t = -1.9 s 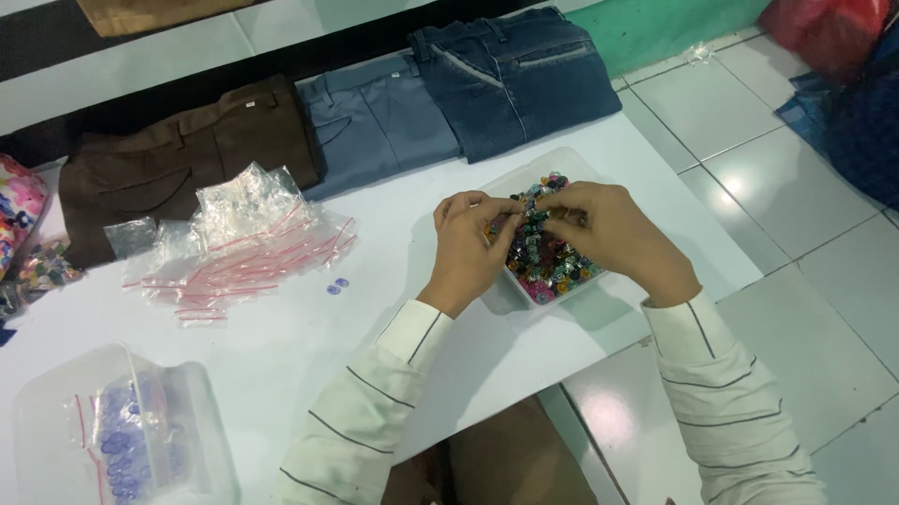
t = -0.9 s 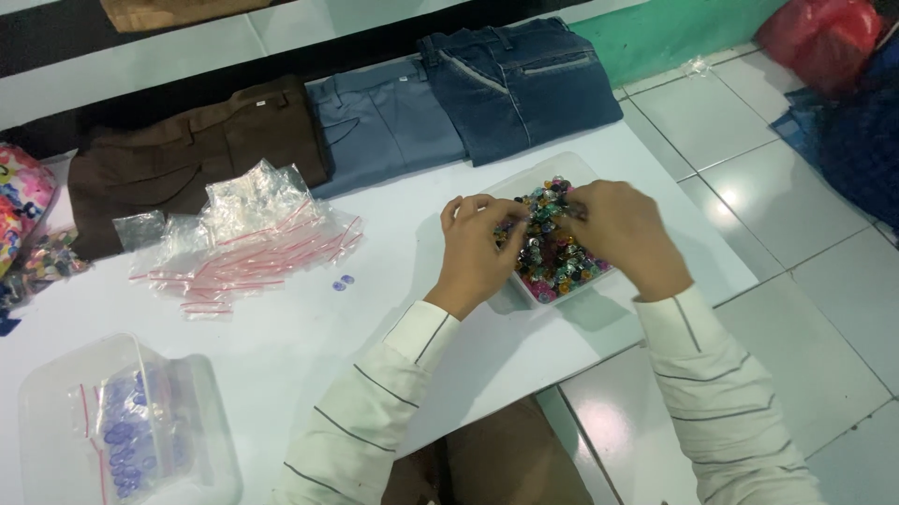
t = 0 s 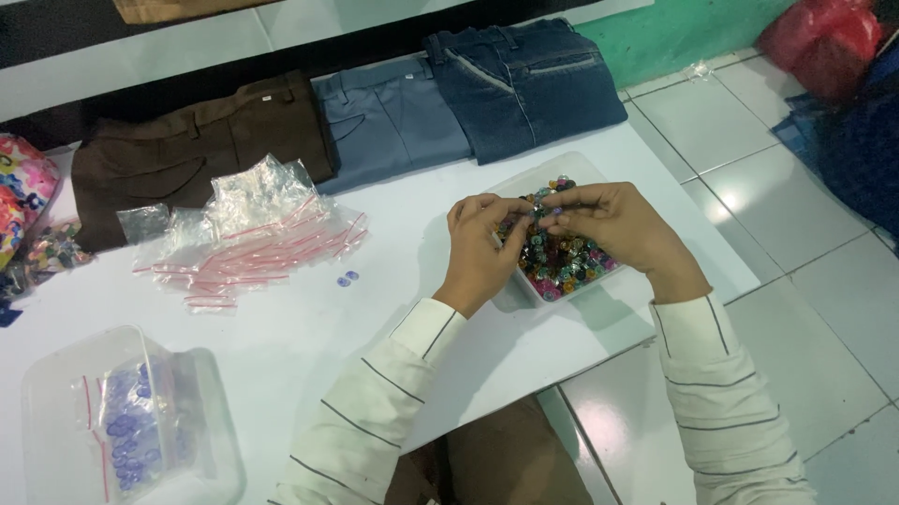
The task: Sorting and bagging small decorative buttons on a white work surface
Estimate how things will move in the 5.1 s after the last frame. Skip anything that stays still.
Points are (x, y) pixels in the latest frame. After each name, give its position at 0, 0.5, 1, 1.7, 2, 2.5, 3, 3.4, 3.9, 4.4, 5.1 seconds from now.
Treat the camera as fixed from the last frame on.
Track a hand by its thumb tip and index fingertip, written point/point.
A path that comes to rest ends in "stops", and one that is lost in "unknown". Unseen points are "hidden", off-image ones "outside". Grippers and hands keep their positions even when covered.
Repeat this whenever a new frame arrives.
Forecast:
pair of purple buttons: (548, 210) (535, 215) (452, 228) (346, 287) (347, 288) (348, 289) (344, 290) (343, 290) (346, 287) (350, 284) (353, 288)
left hand: (526, 218)/(531, 209) (522, 218)/(527, 206) (442, 236)/(445, 227) (343, 302)/(343, 294) (345, 300)/(345, 288) (343, 299)/(344, 294) (340, 299)/(338, 292) (336, 304)/(325, 280) (340, 299)/(335, 277) (345, 301)/(341, 285) (350, 299)/(343, 283)
right hand: (559, 224)/(546, 202) (539, 224)/(531, 202) (462, 242)/(450, 227) (356, 291)/(349, 283) (360, 292)/(354, 285) (359, 294)/(352, 286) (359, 294)/(350, 285) (366, 291)/(351, 269) (361, 289)/(348, 271) (359, 286)/(344, 273) (366, 288)/(348, 271)

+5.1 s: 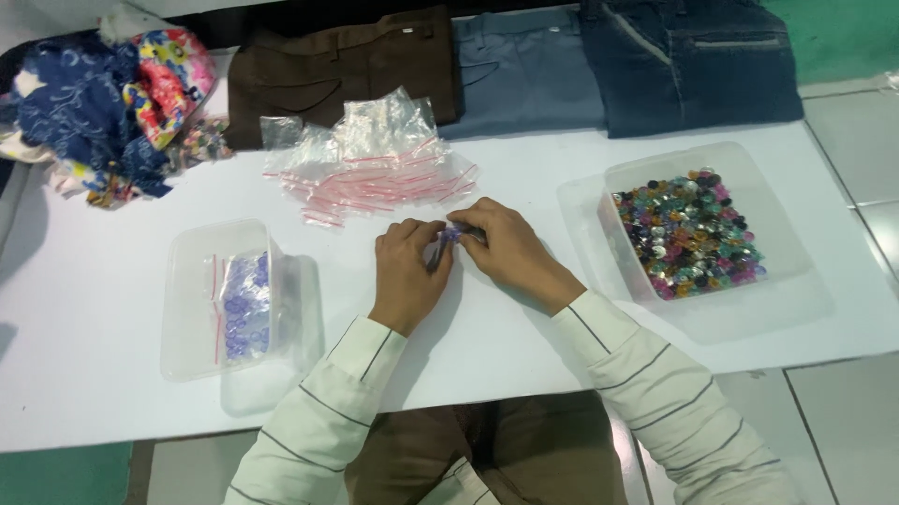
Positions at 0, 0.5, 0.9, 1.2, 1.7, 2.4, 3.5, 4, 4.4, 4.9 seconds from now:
left hand: (448, 245)/(445, 228) (453, 245)/(448, 227) (548, 249)/(567, 232) (652, 240)/(661, 231) (643, 240)/(650, 250) (628, 200)/(652, 209) (661, 211)/(673, 190) (646, 203)/(666, 188) (643, 206)/(664, 189) (659, 197)/(666, 182)
right hand: (465, 238)/(450, 217) (474, 244)/(465, 225) (566, 257)/(554, 242) (705, 279)/(678, 281) (717, 248)/(688, 225) (681, 226)/(666, 214) (677, 195)/(675, 174) (691, 209)/(687, 189) (685, 195)/(676, 179) (674, 196)/(670, 156)

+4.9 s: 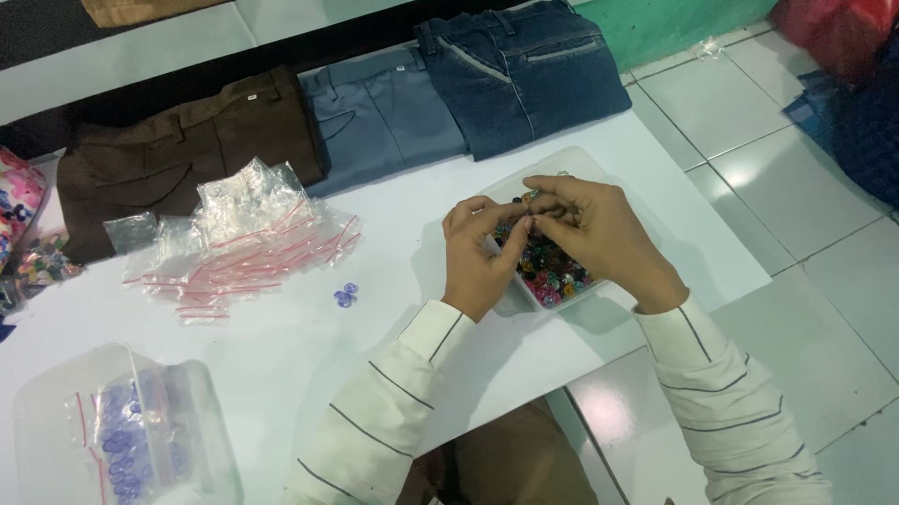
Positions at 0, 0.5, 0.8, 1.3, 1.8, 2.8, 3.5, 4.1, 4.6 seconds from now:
pair of purple buttons: hidden hidden hidden hidden (512, 207) (497, 218) (388, 292) (352, 311) (346, 310)
left hand: (523, 222)/(526, 207) (511, 218)/(521, 213) (509, 223)/(525, 214) (524, 217)/(527, 204) (513, 213)/(513, 198) (494, 224)/(494, 213) (385, 300)/(385, 291) (351, 323)/(346, 312) (346, 322)/(340, 314)
right hand: (535, 220)/(521, 184) (537, 242)/(522, 226) (552, 210)/(545, 205) (540, 229)/(525, 194) (554, 210)/(541, 206) (507, 225)/(495, 215) (404, 296)/(391, 292) (362, 315)/(356, 311) (355, 313)/(351, 308)

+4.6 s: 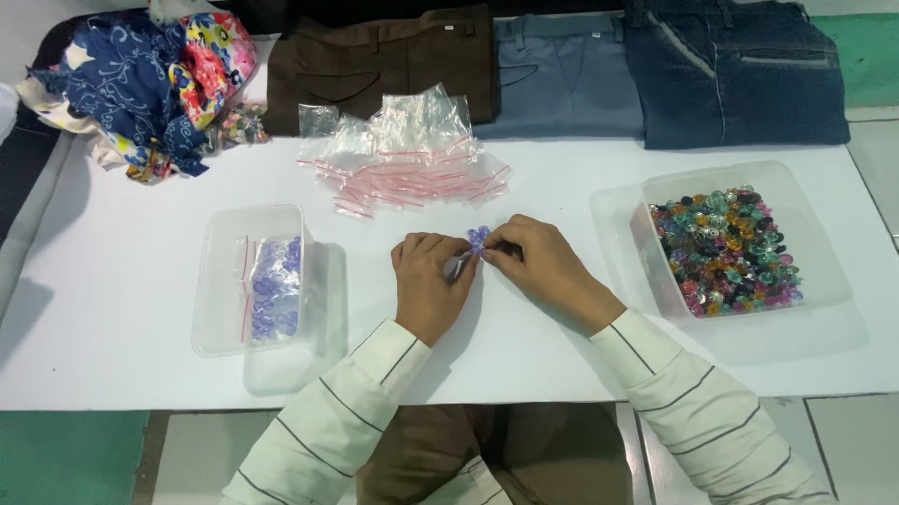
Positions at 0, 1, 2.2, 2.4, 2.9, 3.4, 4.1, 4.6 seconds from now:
left hand: (473, 259)/(471, 251) (470, 257)/(468, 243) (462, 259)/(465, 237) (462, 258)/(465, 236) (468, 260)/(465, 249) (465, 257)/(464, 246) (496, 272)/(498, 245) (673, 282)/(699, 266)
right hand: (488, 253)/(485, 248) (490, 254)/(481, 236) (489, 250)/(487, 227) (491, 250)/(487, 227) (487, 251)/(492, 241) (480, 250)/(485, 238) (530, 287)/(524, 272) (786, 293)/(787, 308)

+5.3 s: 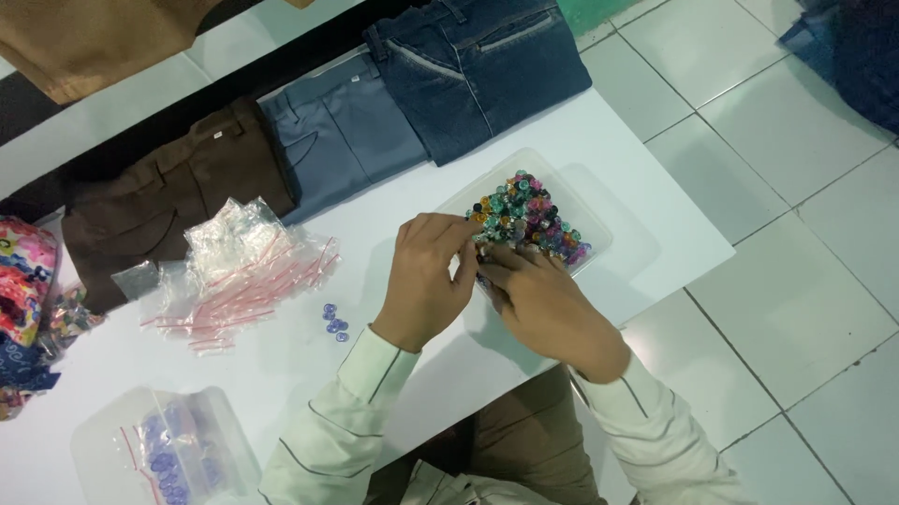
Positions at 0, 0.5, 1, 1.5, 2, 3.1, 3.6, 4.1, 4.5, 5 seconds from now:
pair of purple buttons: hidden hidden hidden hidden hidden (399, 271) (331, 353) (323, 348) stops
left hand: (468, 244)/(480, 231) (522, 240)/(524, 231) (469, 231)/(478, 226) (463, 235)/(466, 223) (456, 238)/(463, 228) (411, 273)/(409, 263) (340, 362)/(334, 353) (332, 353)/(331, 346) (334, 355)/(322, 345) (334, 355)/(325, 339)
right hand: (486, 290)/(479, 276) (541, 285)/(534, 280) (527, 283)/(524, 282) (538, 248)/(529, 244) (521, 237)/(517, 238) (418, 267)/(410, 258) (349, 348)/(338, 342) (338, 343)/(339, 337) (340, 349)/(335, 330) (346, 340)/(330, 331)

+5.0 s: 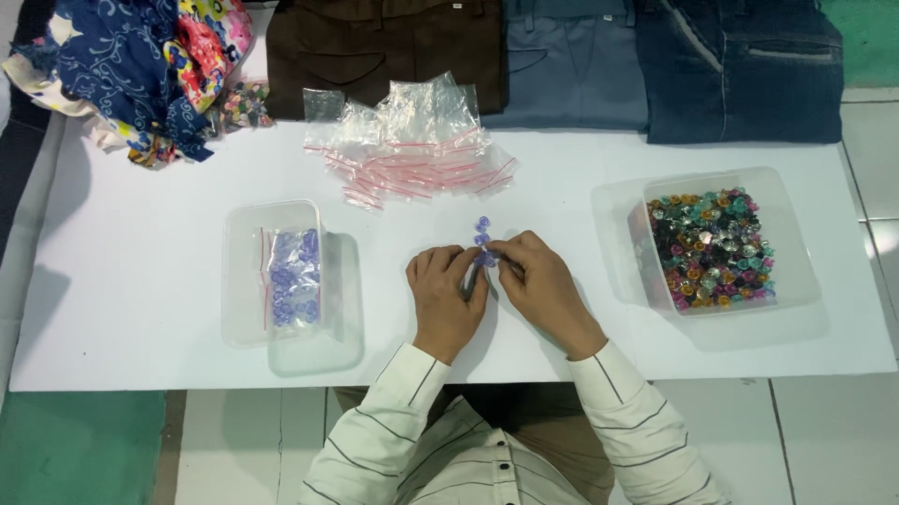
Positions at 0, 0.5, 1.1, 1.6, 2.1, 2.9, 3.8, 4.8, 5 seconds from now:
small clear zip bag: hidden hidden hidden hidden hidden (414, 149) (482, 186) stops
left hand: (481, 270)/(479, 252) (479, 272)/(475, 262) (473, 261)/(473, 244) (472, 250)/(475, 233) (414, 162)/(405, 141) (414, 154)/(387, 113) (498, 199)/(493, 141) stops
right hand: (504, 263)/(488, 248) (495, 267)/(489, 250) (498, 257)/(490, 239) (495, 245)/(487, 230) (459, 177)/(454, 161) (430, 134)/(423, 130) (495, 172)/(486, 170) (502, 157)/(495, 167) (499, 157)/(490, 166)

